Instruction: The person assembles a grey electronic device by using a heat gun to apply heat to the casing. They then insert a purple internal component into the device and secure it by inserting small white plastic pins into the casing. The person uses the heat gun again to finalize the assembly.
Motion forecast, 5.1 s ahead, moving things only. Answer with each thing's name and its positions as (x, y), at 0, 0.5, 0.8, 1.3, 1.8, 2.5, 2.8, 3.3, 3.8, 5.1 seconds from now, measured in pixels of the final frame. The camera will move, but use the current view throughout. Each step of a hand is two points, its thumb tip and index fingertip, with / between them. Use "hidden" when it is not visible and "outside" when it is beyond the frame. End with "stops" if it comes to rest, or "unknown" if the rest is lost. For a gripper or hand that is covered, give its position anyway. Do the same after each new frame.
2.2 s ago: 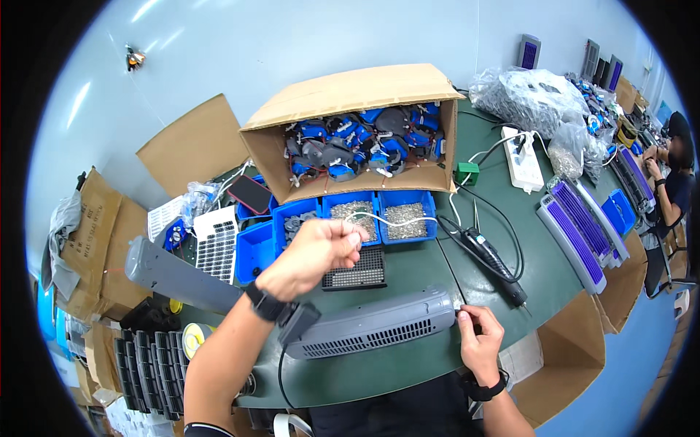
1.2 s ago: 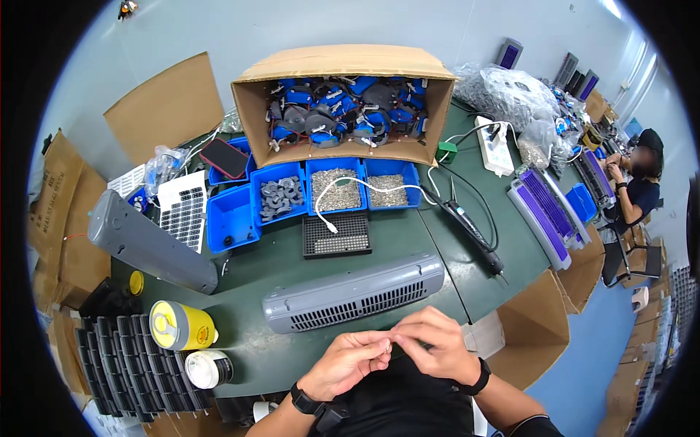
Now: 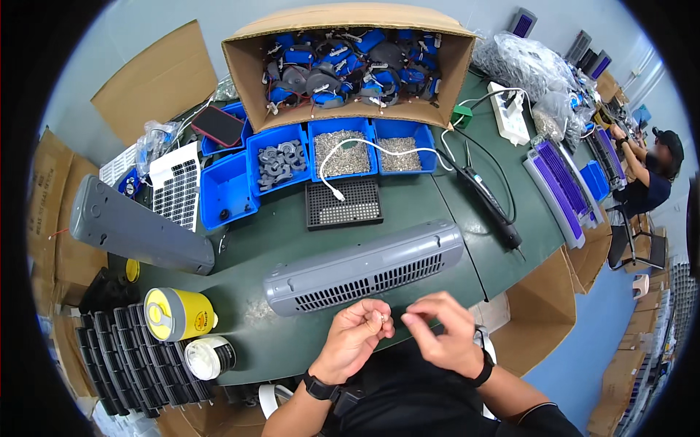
left hand: (377, 315)/(386, 308) (381, 316)/(384, 305) (373, 316)/(376, 307) (366, 316)/(369, 303) (350, 324)/(348, 314) (353, 330)/(345, 316) (355, 332)/(345, 322) (287, 328)/(281, 324) (284, 330)/(275, 322) (329, 244)/(327, 232)
right hand: (408, 315)/(414, 311) (397, 329)/(395, 323) (389, 326)/(388, 326) (385, 327)/(386, 325) (392, 291)/(391, 289) (362, 339)/(363, 333) (364, 340)/(366, 334) (328, 312)/(322, 310) (322, 308)/(318, 307) (436, 226)/(432, 228)

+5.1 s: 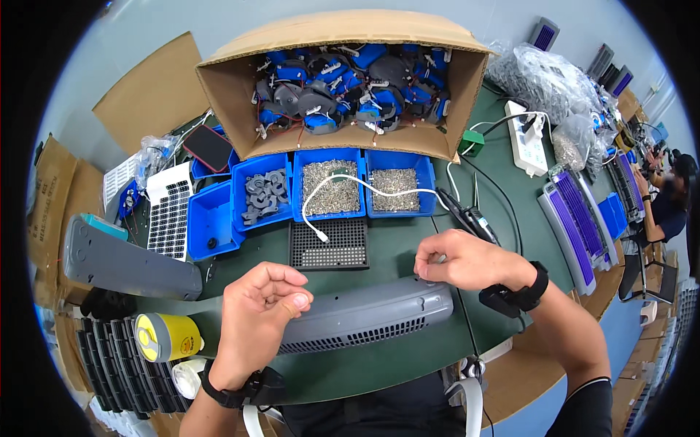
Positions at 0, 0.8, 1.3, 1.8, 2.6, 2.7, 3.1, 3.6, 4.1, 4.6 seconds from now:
grey tower fan with vent slots and purple grille: (361, 316) (363, 322) (360, 322) (361, 322) (351, 324) (352, 324) (349, 324) (352, 322) (354, 317) (368, 318)
black corded electric screwdriver: (477, 226) (477, 226) (477, 226) (477, 226) (477, 226) (477, 226) (477, 226) (477, 226) (493, 241) (562, 359)
left hand: (304, 295)/(303, 281) (340, 297)/(335, 276) (340, 297)/(339, 276) (343, 299)/(351, 274) (247, 296)/(257, 286) (251, 306)/(261, 286) (252, 314)/(275, 285) (237, 335)/(274, 282) (322, 316)/(303, 273) (345, 313)/(322, 294)
right hand: (428, 275)/(425, 274) (440, 297)/(442, 287) (464, 318)/(466, 318) (465, 313)/(467, 314) (469, 314)/(470, 315) (468, 313)/(470, 315) (469, 312)/(470, 315) (460, 308)/(463, 297) (487, 257)/(504, 223) (555, 288)/(561, 263)

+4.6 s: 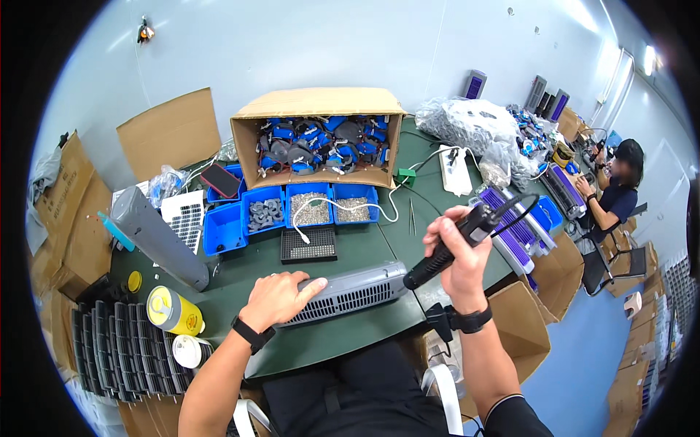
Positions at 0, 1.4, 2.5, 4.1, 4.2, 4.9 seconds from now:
black corded electric screwdriver: (451, 248) (416, 262) (385, 272) (364, 265) stops
left hand: (322, 283)/(305, 283) (325, 282)/(307, 286) (343, 278)/(315, 297) stops
right hand: (442, 223)/(447, 213) (387, 245)/(397, 247) (349, 260)/(361, 257) (325, 263)/(338, 257) stops

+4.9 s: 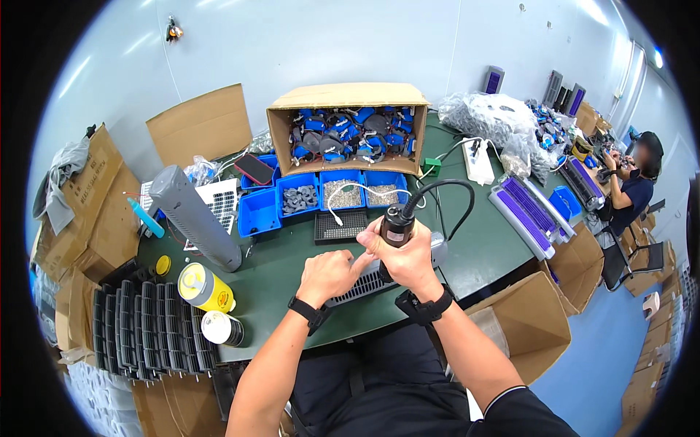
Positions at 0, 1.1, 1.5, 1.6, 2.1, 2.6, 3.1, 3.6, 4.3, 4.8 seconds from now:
grey tower fan with vent slots and purple grille: (372, 274) (386, 269) (385, 266) (381, 267) (375, 276) (380, 270) (383, 263) (384, 266) (354, 290) (349, 290)
black corded electric screwdriver: (394, 238) (326, 257) (327, 248) (322, 251) (336, 221) (321, 215) (322, 222) (322, 222) (357, 206) (349, 222)
left hand: (369, 259)/(346, 273) (326, 259)/(324, 247) (327, 259)/(320, 238) (328, 259)/(320, 236) (311, 265)/(311, 264) (313, 278)/(310, 267) (316, 278)/(312, 267) (319, 278)/(314, 267) (290, 292)/(286, 277) (289, 293)/(285, 278)
right hand: (358, 236)/(368, 234) (288, 269)/(305, 258) (288, 258)/(309, 252) (285, 263)/(307, 256) (298, 222)/(311, 223) (294, 215)/(304, 216) (288, 245)/(300, 224) (288, 251)/(301, 226) (337, 204)/(351, 195) (320, 241)/(339, 217)

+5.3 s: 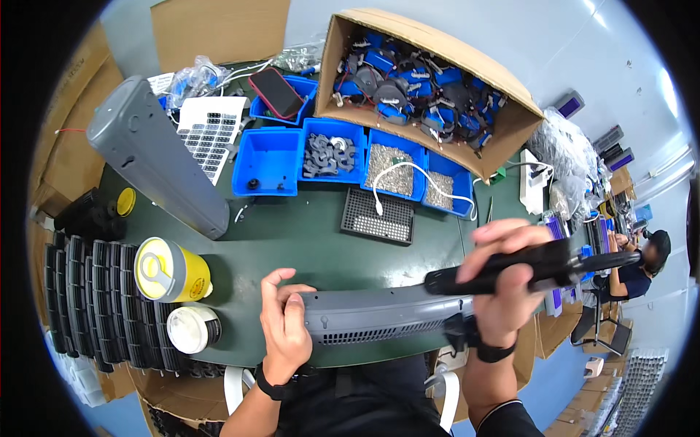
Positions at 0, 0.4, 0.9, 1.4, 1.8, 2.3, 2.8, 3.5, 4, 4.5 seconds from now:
grey tower fan with vent slots and purple grille: (383, 314) (388, 314) (387, 317) (390, 315) (399, 336) (400, 330) (388, 307) (479, 366) (479, 373) (452, 364)
black corded electric screwdriver: (499, 274) (520, 262) (508, 267) (559, 248) (475, 250) (476, 264) stops
left hand: (293, 298)/(291, 271) (289, 297)/(287, 272) (288, 297)/(285, 275) (300, 308)/(285, 276) (343, 382)/(310, 328) (319, 334)/(277, 270) (280, 291)/(300, 272) (370, 352)/(390, 309) (423, 351)/(435, 319) (390, 328)/(405, 311)
right hand: (494, 276)/(505, 242) (521, 247)/(524, 235) (484, 256)/(505, 248) (588, 219)/(570, 210) (465, 252)/(471, 223) (500, 314)/(475, 272) (458, 303)/(461, 275) (548, 385)/(541, 338) (534, 384)/(526, 356) (509, 381)/(502, 354)

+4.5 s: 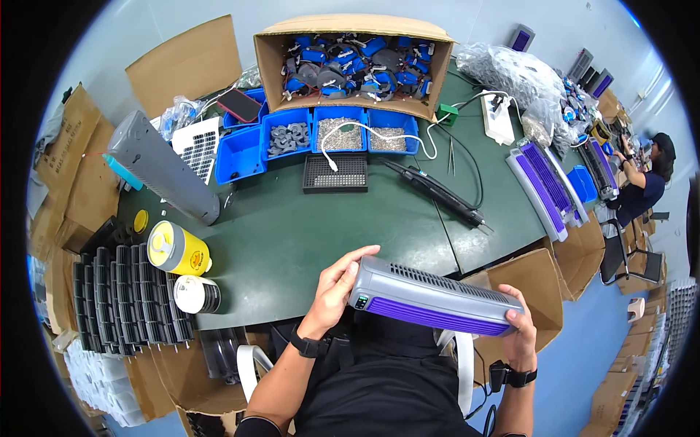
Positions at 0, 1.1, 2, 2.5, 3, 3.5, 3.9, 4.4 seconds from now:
grey tower fan with vent slots and purple grille: (437, 298) (462, 302) (456, 305) (450, 313) hidden hidden hidden hidden
grey casing half with motor and wires: (163, 169) (163, 169) (163, 169) (163, 169) (161, 175) (288, 225) (317, 242) (322, 251)
purple grille panel with grey frame: (550, 184) (550, 184) (550, 184) (550, 184) (550, 184) (545, 178) (541, 187) (522, 198)
purple grille panel with grey frame: (536, 197) (536, 197) (536, 197) (536, 197) (536, 197) (536, 197) (536, 197) (502, 212)
purple grille panel with grey frame: (567, 182) (567, 182) (567, 182) (567, 182) (567, 182) (561, 176) (559, 183) (543, 194)
left hand: (355, 262)/(375, 250) (379, 263)/(397, 246) (345, 282)/(349, 267) (260, 260)/(250, 232) (159, 150)/(135, 157) (291, 235)/(240, 189) (265, 255)/(236, 218) (254, 273)/(238, 236)
right hand: (513, 311)/(502, 287) (551, 316)/(532, 293) (452, 313)/(463, 299) (449, 314)/(461, 303) (518, 273)/(518, 275) (549, 187)/(568, 177) (534, 183)/(557, 174) (516, 192)/(546, 175)

